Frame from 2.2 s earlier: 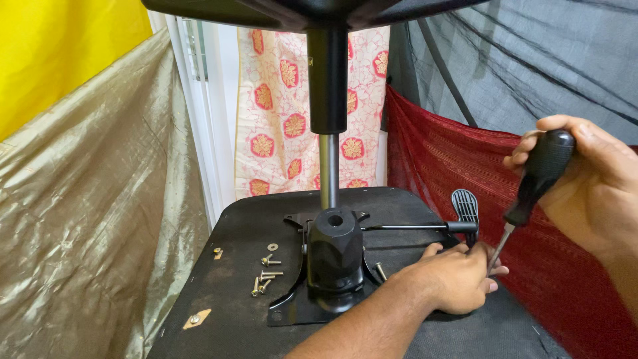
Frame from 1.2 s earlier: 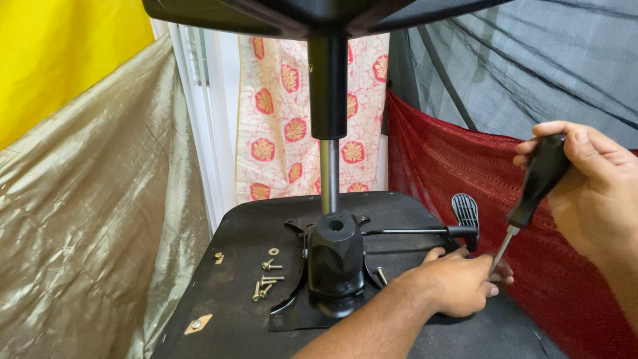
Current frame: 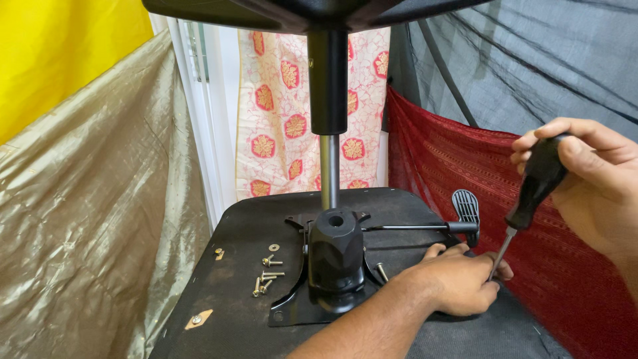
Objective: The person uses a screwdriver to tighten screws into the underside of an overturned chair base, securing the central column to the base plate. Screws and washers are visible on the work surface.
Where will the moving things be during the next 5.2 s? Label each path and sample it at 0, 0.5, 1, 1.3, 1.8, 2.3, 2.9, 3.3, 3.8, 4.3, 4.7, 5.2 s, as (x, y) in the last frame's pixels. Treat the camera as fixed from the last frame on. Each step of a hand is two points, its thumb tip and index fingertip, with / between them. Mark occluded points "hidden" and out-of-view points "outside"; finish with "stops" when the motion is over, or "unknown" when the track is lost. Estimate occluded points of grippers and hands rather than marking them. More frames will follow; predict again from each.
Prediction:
right hand: (567, 145)/(546, 138) (569, 141)/(544, 134) (559, 150)/(557, 144) (577, 144)/(560, 131) (566, 148)/(552, 144) (601, 133)/(568, 140) (584, 137)/(556, 124) (563, 143)/(547, 127) (574, 133)/(542, 124) (575, 139)/(571, 128) (577, 129)/(543, 114) (572, 134)/(538, 120)

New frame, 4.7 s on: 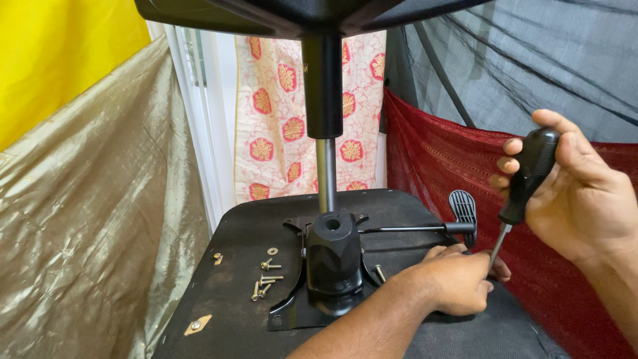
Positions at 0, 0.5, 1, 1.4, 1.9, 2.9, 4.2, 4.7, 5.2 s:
right hand: (570, 129)/(537, 114) (565, 134)/(532, 120) (557, 136)/(536, 124) (567, 137)/(545, 125) (597, 124)/(553, 127) (547, 140)/(530, 126) (577, 146)/(552, 141) (570, 142)/(557, 141) (588, 126)/(555, 129)

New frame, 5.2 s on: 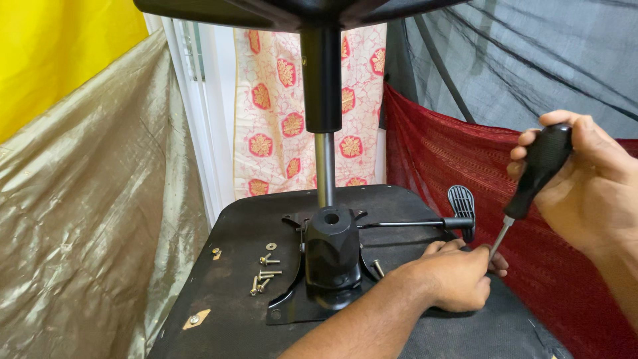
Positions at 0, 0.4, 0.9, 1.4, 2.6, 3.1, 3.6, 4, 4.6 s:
black-handled screwdriver: (526, 191) (524, 192) (517, 195) (513, 192) (531, 190) stops
left hand: (485, 288)/(496, 267) (484, 288)/(496, 268) (486, 289)/(499, 267) (486, 288)/(497, 269) (504, 278)/(497, 263) stops
right hand: (588, 121)/(554, 124) (585, 122)/(549, 120) (530, 153)/(528, 128) (547, 143)/(526, 124) (594, 117)/(556, 132) (567, 130)/(548, 134) (583, 130)/(546, 121) (570, 136)/(550, 137) (566, 132)/(549, 130)

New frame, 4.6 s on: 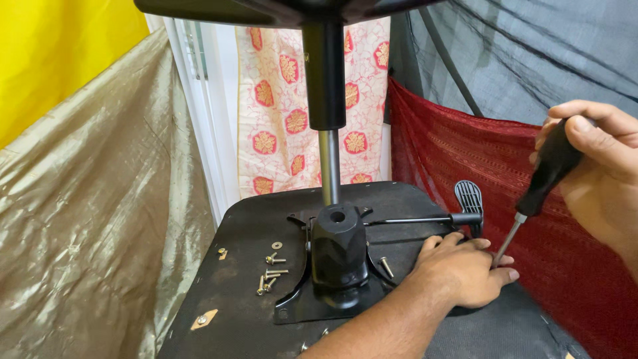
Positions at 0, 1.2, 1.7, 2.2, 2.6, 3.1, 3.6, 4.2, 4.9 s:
black-handled screwdriver: (539, 186) (531, 188) (531, 192) (536, 195) (531, 190) (535, 191) (525, 192) (536, 191) (523, 185)
left hand: (515, 277)/(510, 263) (510, 280)/(507, 262) (508, 279)/(507, 262) (510, 280)/(508, 263) (508, 279)/(507, 262) (510, 280)/(509, 262) (502, 277)/(498, 259) (495, 278)/(494, 259) (491, 275)/(491, 267)
right hand: (577, 125)/(559, 124) (567, 128)/(545, 113) (591, 125)/(551, 118) (607, 130)/(566, 124) (548, 147)/(547, 123) (578, 136)/(553, 131) (578, 134)/(544, 121) (596, 136)/(571, 122) (579, 128)/(546, 106)

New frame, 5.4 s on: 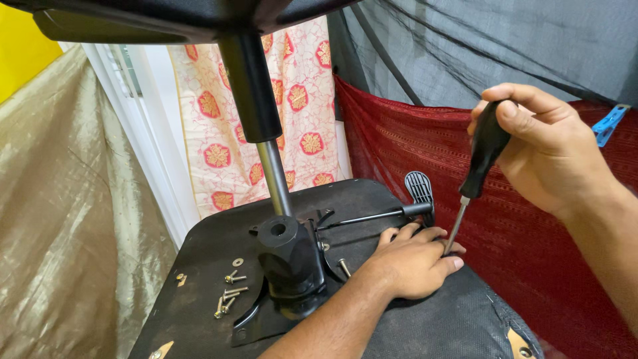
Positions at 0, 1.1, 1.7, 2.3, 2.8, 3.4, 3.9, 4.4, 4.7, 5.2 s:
black-handled screwdriver: (478, 172) (471, 174) (465, 168) (462, 167) (462, 171) (470, 174) stops
right hand: (505, 105)/(489, 95) (499, 112)/(478, 100) (496, 103)/(465, 97) (489, 106)/(465, 96) (473, 126)/(461, 103) (493, 121)/(475, 111) (505, 104)/(477, 108) (518, 105)/(482, 103) (491, 116)/(478, 109) (514, 106)/(484, 106)

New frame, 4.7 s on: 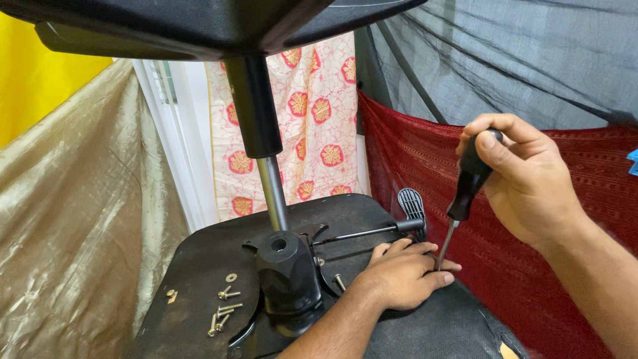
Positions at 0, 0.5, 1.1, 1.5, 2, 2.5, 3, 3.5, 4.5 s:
right hand: (484, 138)/(472, 130) (507, 130)/(478, 128) (509, 122)/(475, 126) (511, 121)/(479, 115) (487, 140)/(478, 122) (478, 140)/(473, 120) (494, 140)/(480, 127) (509, 129)/(502, 130) (504, 120)/(468, 117)

